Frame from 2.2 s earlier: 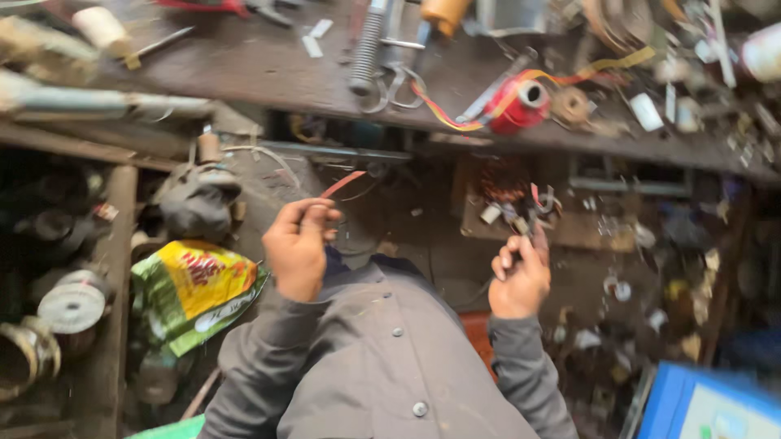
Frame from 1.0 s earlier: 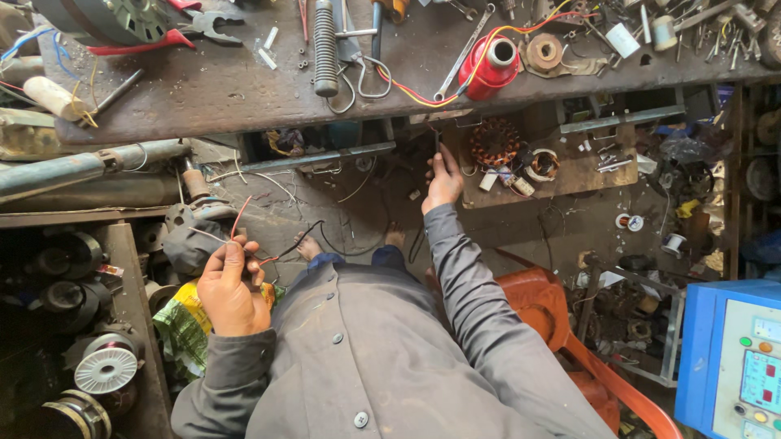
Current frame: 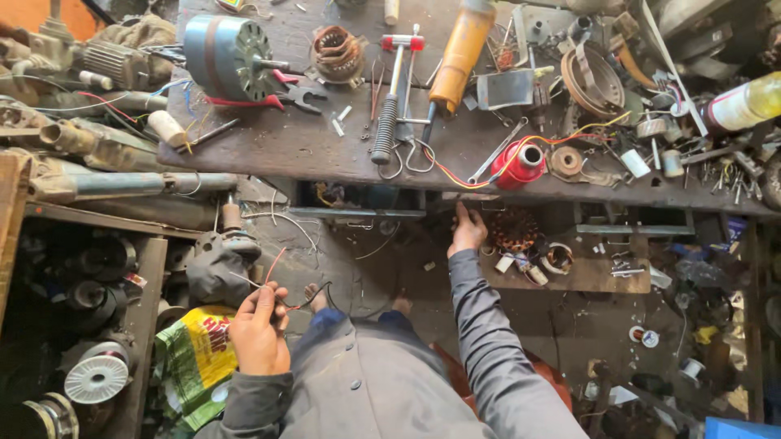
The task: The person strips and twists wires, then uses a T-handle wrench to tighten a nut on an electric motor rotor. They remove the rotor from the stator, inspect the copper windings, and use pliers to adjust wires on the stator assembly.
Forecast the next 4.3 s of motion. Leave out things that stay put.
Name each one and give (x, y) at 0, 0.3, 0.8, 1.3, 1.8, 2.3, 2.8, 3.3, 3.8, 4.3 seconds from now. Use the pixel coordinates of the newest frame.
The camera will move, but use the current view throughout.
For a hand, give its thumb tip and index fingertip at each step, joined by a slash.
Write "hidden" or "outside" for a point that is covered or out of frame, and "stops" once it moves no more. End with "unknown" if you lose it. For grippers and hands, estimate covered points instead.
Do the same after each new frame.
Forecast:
red and black test lead wires: (286, 307) (286, 314) (280, 315) (285, 321) (281, 320) (283, 320) (280, 318) (255, 311) (193, 241) (179, 200)
left hand: (264, 292)/(272, 288) (259, 299)/(266, 294) (256, 302)/(263, 297) (253, 308)/(260, 304) (253, 306)/(259, 301) (256, 305)/(262, 300) (251, 304)/(257, 299) (218, 299)/(224, 293) (188, 231)/(200, 229) (181, 204)/(186, 200)
right hand: (460, 202)/(465, 203) (460, 201)/(457, 202) (463, 197)/(462, 201) (462, 200)/(461, 200) (458, 202)/(460, 201) (457, 206)/(455, 205) (458, 205)/(451, 217) (454, 235)/(458, 231) (218, 246)/(212, 238) (175, 211)/(179, 200)

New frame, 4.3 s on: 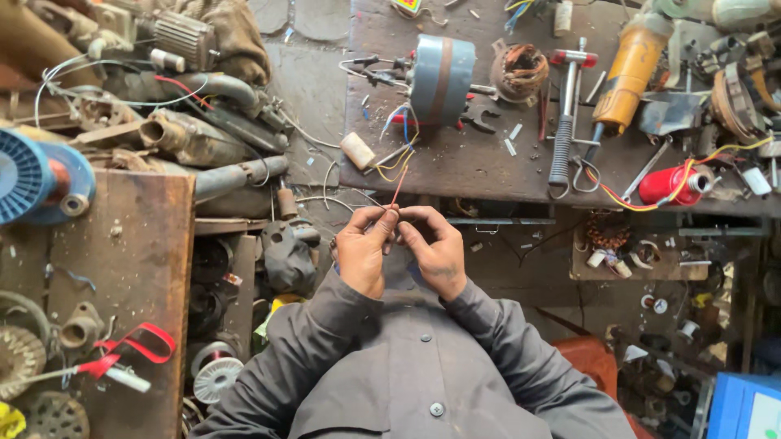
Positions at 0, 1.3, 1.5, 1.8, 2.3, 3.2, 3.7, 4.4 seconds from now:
red and black test lead wires: (393, 212) (437, 228) (440, 228) (445, 226) (462, 208) (464, 215) (461, 221) (469, 218)
left hand: (391, 215)/(390, 209) (418, 206)/(422, 201) (421, 206)/(425, 201) (433, 210)/(435, 205) (460, 223)/(468, 207) (468, 225)/(471, 204) (457, 220)/(456, 200) (465, 220)/(464, 203)
right hand: (402, 227)/(399, 214) (472, 207)/(472, 197) (473, 207)/(472, 198) (472, 209)/(470, 201) (472, 214)/(468, 209) (511, 230)/(510, 220) (564, 217)/(564, 217) (569, 209)/(570, 211)

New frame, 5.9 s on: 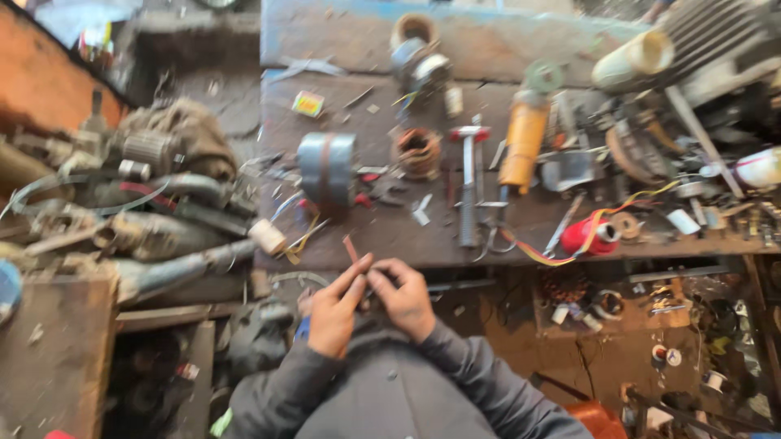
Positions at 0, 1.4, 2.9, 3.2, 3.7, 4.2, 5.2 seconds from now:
red and black test lead wires: (362, 271) (304, 296) stops
left hand: (363, 280)/(367, 259) (267, 276)/(276, 270) (268, 277)/(278, 271) (268, 276)/(278, 269) stops
right hand: (372, 275)/(368, 271) (351, 274)/(351, 269) stops

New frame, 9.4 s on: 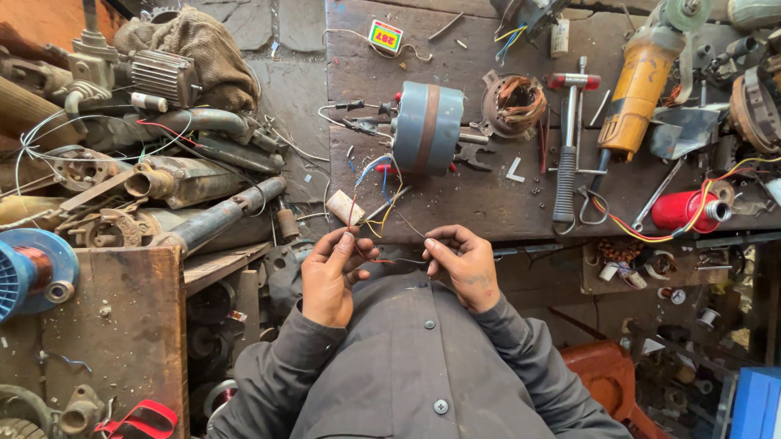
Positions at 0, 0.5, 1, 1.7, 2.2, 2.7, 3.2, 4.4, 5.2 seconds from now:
right hand: (430, 243)/(428, 237) (431, 243)/(428, 236) (447, 230)/(445, 222) (449, 222)/(446, 215) (442, 212)/(439, 205) (438, 219)/(435, 211) (439, 221)/(434, 213) unknown

